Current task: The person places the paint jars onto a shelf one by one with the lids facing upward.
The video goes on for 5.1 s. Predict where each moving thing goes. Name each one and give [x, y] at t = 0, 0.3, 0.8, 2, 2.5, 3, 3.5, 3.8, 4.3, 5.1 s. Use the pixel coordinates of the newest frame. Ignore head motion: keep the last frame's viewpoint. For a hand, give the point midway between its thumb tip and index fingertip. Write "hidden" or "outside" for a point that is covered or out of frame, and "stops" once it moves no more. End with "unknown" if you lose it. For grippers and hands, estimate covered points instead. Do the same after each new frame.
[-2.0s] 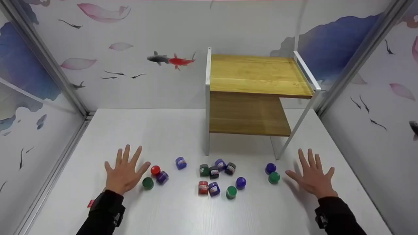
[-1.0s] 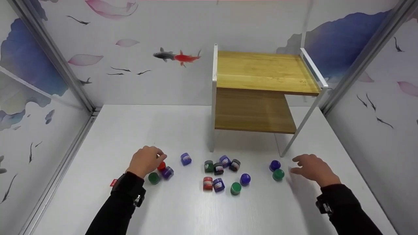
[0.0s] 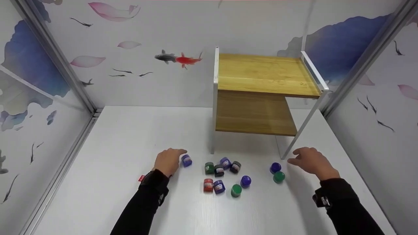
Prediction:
blue paint jar: [187, 161] [187, 161] [188, 164] [188, 164] [188, 162] [190, 162] [192, 162] [192, 162] [191, 162] [199, 151]
left hand: [185, 156] [188, 157] [189, 162] [191, 165] [192, 163] [196, 162] [198, 162] [199, 162] [198, 160] [206, 149]
right hand: [293, 159] [295, 146] [299, 135] stops

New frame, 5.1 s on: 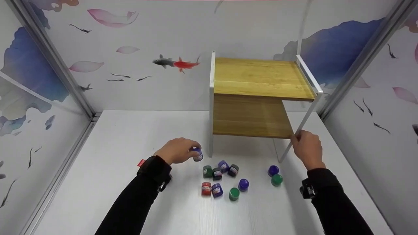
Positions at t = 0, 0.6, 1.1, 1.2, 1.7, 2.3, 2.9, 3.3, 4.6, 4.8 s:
blue paint jar: [197, 154] [204, 148] [216, 138] [219, 136] [230, 120] [232, 98] [224, 79] [222, 78] stops
left hand: [203, 153] [210, 146] [222, 138] [225, 136] [237, 120] [240, 97] [232, 79] [231, 75] [231, 70] [225, 67]

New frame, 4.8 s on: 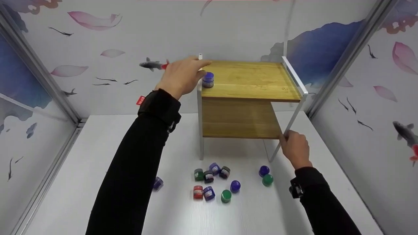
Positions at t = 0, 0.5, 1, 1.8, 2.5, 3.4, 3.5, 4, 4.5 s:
left hand: [212, 70] [192, 79] [180, 105] [164, 145] [148, 173] [149, 192] [149, 192] [147, 188] [146, 188]

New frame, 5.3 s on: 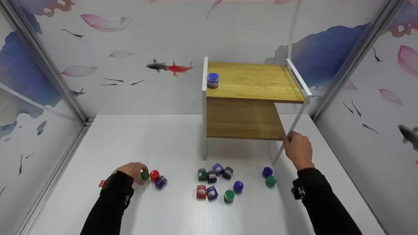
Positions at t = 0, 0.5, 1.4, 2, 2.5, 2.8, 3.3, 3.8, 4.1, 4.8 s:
dark green paint jar: [145, 175] [146, 168] [154, 160] [162, 159] [167, 159] [169, 156] [177, 147] [190, 144] [201, 143] [225, 121]
left hand: [148, 179] [152, 172] [163, 162] [169, 161] [174, 157] [175, 155] [183, 144] [196, 143] [207, 143] [230, 121]

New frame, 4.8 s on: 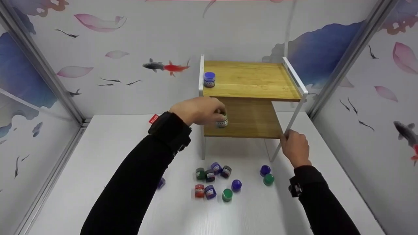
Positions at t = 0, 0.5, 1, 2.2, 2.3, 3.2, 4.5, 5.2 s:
dark green paint jar: [221, 120] [228, 98] [223, 79] stops
left hand: [227, 120] [234, 97] [228, 78] [226, 81] [226, 81] [230, 81] [218, 147] [185, 161]

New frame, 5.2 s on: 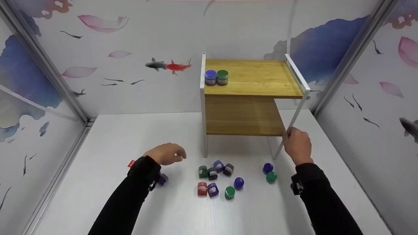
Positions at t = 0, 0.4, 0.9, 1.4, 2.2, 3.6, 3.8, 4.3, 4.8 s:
red paint jar: hidden [156, 173] [156, 173] [158, 170] [161, 168] [157, 165] [159, 164] [162, 164] [164, 163]
left hand: [187, 159] [165, 166] [161, 175] [162, 173] [167, 169] [163, 163] [163, 162] [169, 161] [170, 161]

